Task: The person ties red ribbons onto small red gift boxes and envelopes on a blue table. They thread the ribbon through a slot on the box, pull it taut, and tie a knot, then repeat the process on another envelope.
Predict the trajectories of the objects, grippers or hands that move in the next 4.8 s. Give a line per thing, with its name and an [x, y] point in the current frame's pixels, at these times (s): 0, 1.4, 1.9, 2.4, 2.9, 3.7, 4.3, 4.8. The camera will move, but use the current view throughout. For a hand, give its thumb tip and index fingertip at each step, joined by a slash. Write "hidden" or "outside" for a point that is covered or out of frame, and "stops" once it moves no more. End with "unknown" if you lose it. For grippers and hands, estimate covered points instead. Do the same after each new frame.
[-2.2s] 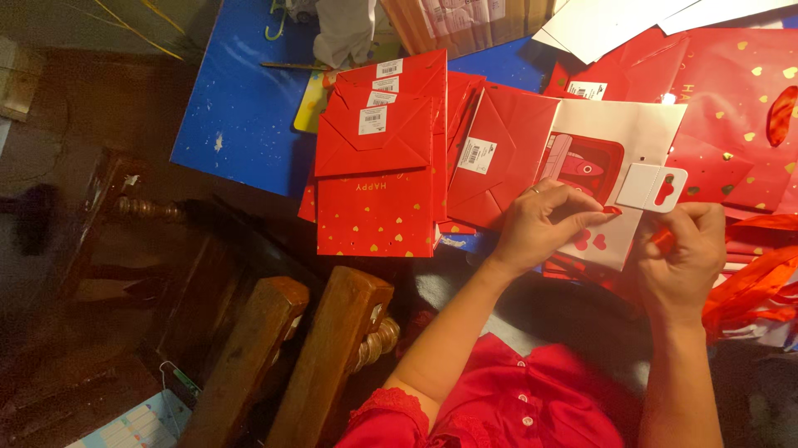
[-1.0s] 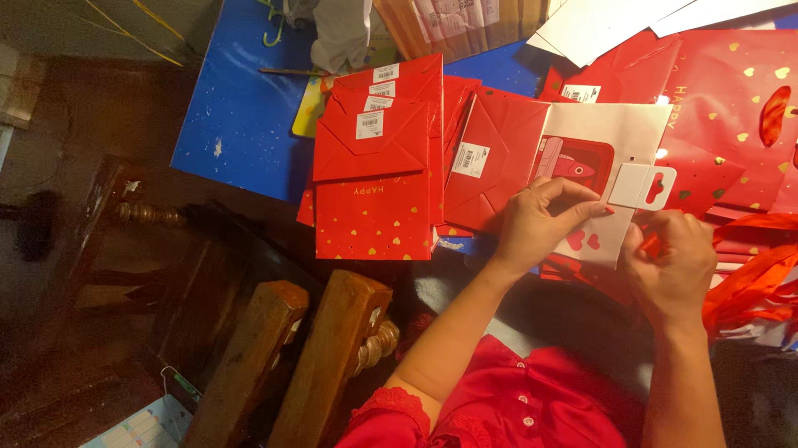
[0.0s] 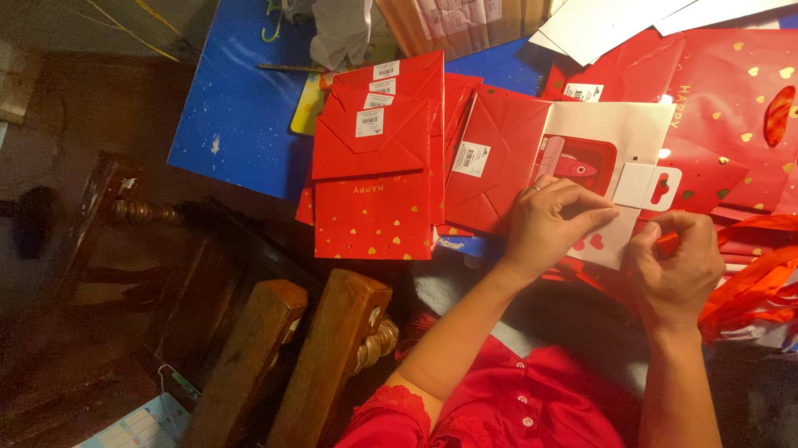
red satin ribbon: [667, 239] [673, 222] [695, 219] hidden hidden hidden hidden hidden
left hand: [615, 216]/[604, 210] [622, 216]/[606, 212] [624, 212]/[607, 199] [649, 245]/[605, 167] [631, 239]/[602, 172] [611, 261]/[587, 195] [600, 246]/[590, 211] [615, 273]/[609, 224]
right hand: [655, 231]/[662, 236] [654, 249]/[641, 218] [712, 240]/[709, 226] [793, 221]/[770, 206] [746, 160]/[763, 150] [511, 170]/[526, 159] [513, 208]/[504, 197] [742, 401]/[687, 403]

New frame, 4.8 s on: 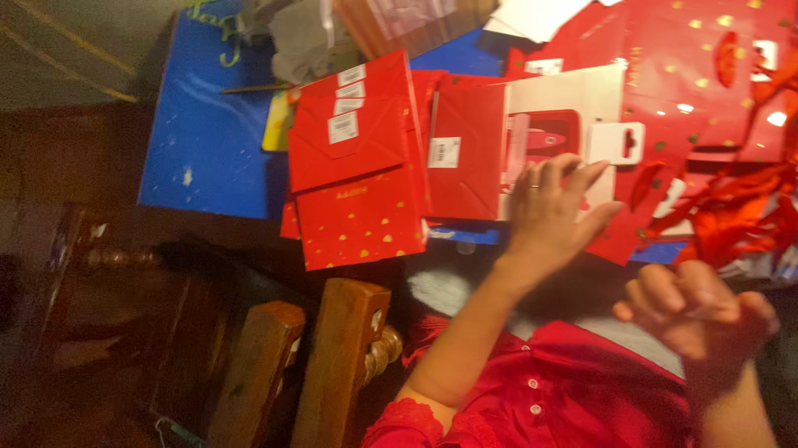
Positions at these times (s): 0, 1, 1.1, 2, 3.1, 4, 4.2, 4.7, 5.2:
white and red gift bag with fish tin print: [524, 147] [519, 136] [519, 136] [519, 136] [516, 122] [529, 104] [522, 111] [472, 53] [507, 139]
white cardboard insert: hidden hidden hidden hidden hidden hidden hidden [759, 28] outside
left hand: [617, 208]/[603, 162] [547, 293]/[539, 295] [496, 283]/[495, 285] [458, 236]/[452, 235] [531, 162]/[516, 159] [385, 41]/[378, 24] [345, 43]/[342, 14] outside [369, 64]/[364, 41]
right hand: [759, 299]/[709, 314] [607, 281]/[565, 271] [563, 267]/[525, 255] [496, 242]/[470, 224] [567, 184]/[541, 176] [458, 105]/[449, 89] [449, 107]/[439, 86] outside outside

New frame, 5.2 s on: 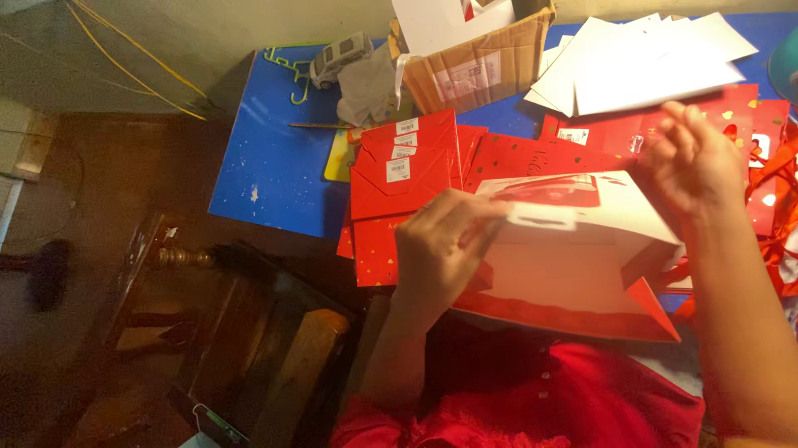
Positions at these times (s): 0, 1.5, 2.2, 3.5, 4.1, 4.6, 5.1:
white and red gift bag with fish tin print: [567, 249] [583, 260] [407, 201] [414, 200] stops
red Happy Valentine's Day gift bag: [542, 162] [542, 162] [542, 162] [577, 189] stops
red satin ribbon: hidden hidden [597, 202] [615, 222] [624, 224] [623, 232] [617, 227]
left hand: [496, 221]/[497, 212] [532, 246]/[511, 191] [442, 198]/[426, 163] [611, 238]/[603, 233] [616, 245]/[606, 242] [621, 221]/[614, 221] [610, 233]/[609, 239]
right hand: [693, 105]/[670, 103] [644, 231]/[650, 176] [540, 231]/[538, 203] [624, 226]/[629, 224] [631, 227]/[630, 220] [627, 231]/[633, 226] [625, 231]/[629, 228]

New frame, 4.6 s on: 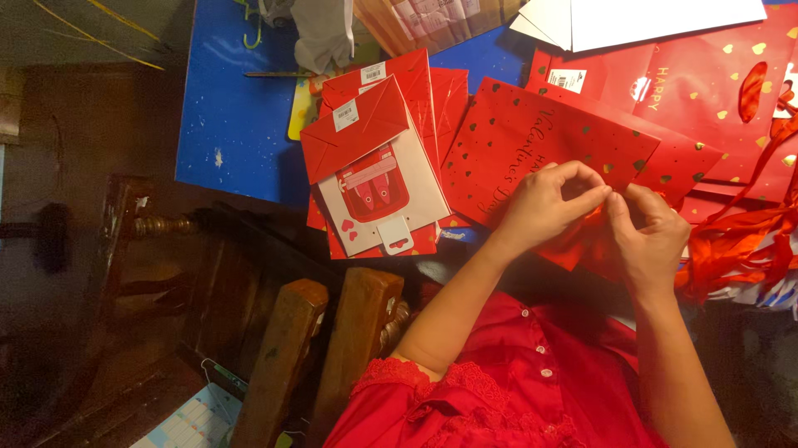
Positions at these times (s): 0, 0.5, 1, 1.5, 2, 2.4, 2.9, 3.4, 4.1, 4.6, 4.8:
red Happy Valentine's Day gift bag: [549, 172] [548, 171] [546, 173] [540, 174] [537, 175] [533, 174] [539, 169] [547, 172] [545, 170] stops
red satin ribbon: [606, 203] [599, 198] [603, 193] [588, 202] [674, 183] hidden hidden hidden hidden hidden hidden
red satin ribbon: hidden hidden hidden hidden [556, 215] [561, 202] [569, 184] [570, 177] [567, 164] [542, 166] [529, 163]
left hand: [605, 190]/[598, 188] [590, 205]/[590, 210] [604, 195]/[594, 183] [565, 182]/[569, 180] [566, 180]/[568, 177] [571, 182]/[573, 176] [548, 175]/[549, 180] [587, 182]/[579, 177] [593, 191]/[578, 174] [575, 177]/[578, 175] [560, 167]/[562, 172]
right hand: [614, 196]/[621, 190] [611, 197]/[617, 192] [610, 209]/[606, 184] [581, 218]/[578, 211] [727, 199]/[745, 180] [593, 189]/[618, 165] [596, 189]/[595, 182] stops

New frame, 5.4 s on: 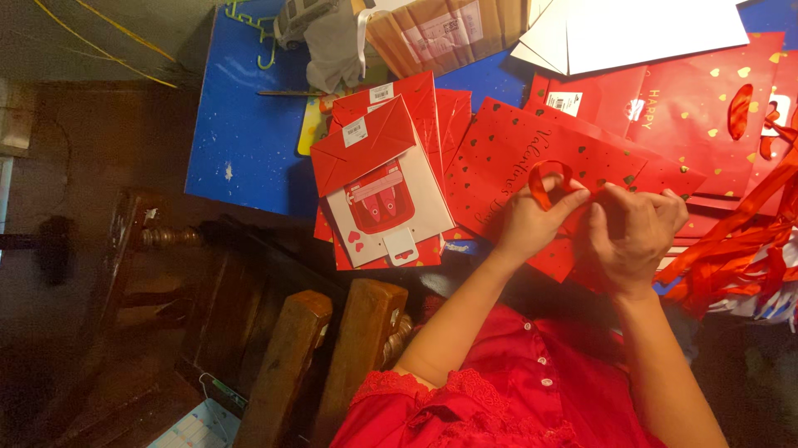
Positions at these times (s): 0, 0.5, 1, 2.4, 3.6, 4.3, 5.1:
red satin ribbon: [545, 173] [525, 166] [541, 163] [529, 161] [504, 167] [483, 174] [505, 177]
left hand: [583, 195]/[578, 190] [555, 175]/[557, 175] [588, 192]/[580, 190] [576, 188]/[567, 183] [576, 246]/[574, 227] [576, 226]/[567, 217] [578, 227]/[570, 220]
right hand: [592, 207]/[609, 191] [610, 216]/[619, 204] [595, 208]/[606, 204] [600, 205]/[608, 202] [600, 223]/[606, 215] [602, 235]/[597, 209] [641, 209]/[635, 205]

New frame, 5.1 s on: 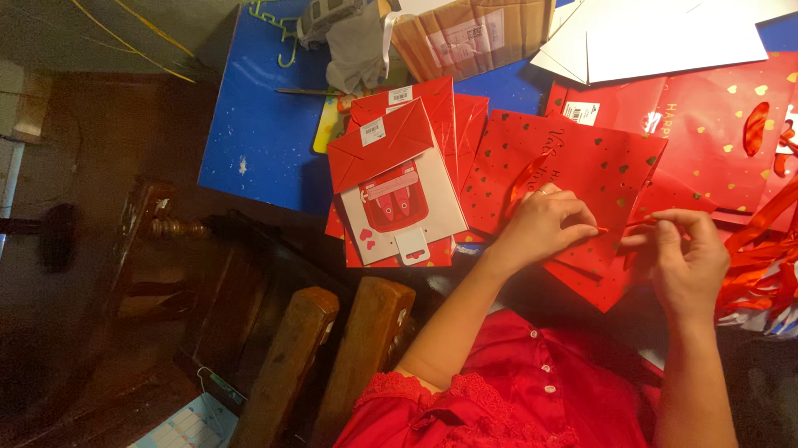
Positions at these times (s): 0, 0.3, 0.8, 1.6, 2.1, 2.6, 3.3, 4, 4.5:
red satin ribbon: [524, 180] [530, 180] [528, 180] [635, 233] [641, 247] [645, 249] [639, 220] [647, 217] [647, 237]
right hand: [661, 218]/[655, 214] [639, 230]/[644, 210] [624, 242]/[625, 227] [634, 235]/[634, 216] [619, 237]/[621, 226] [622, 235]/[627, 215] [644, 218]/[645, 224] [629, 229]/[627, 210] [623, 236]/[626, 224]

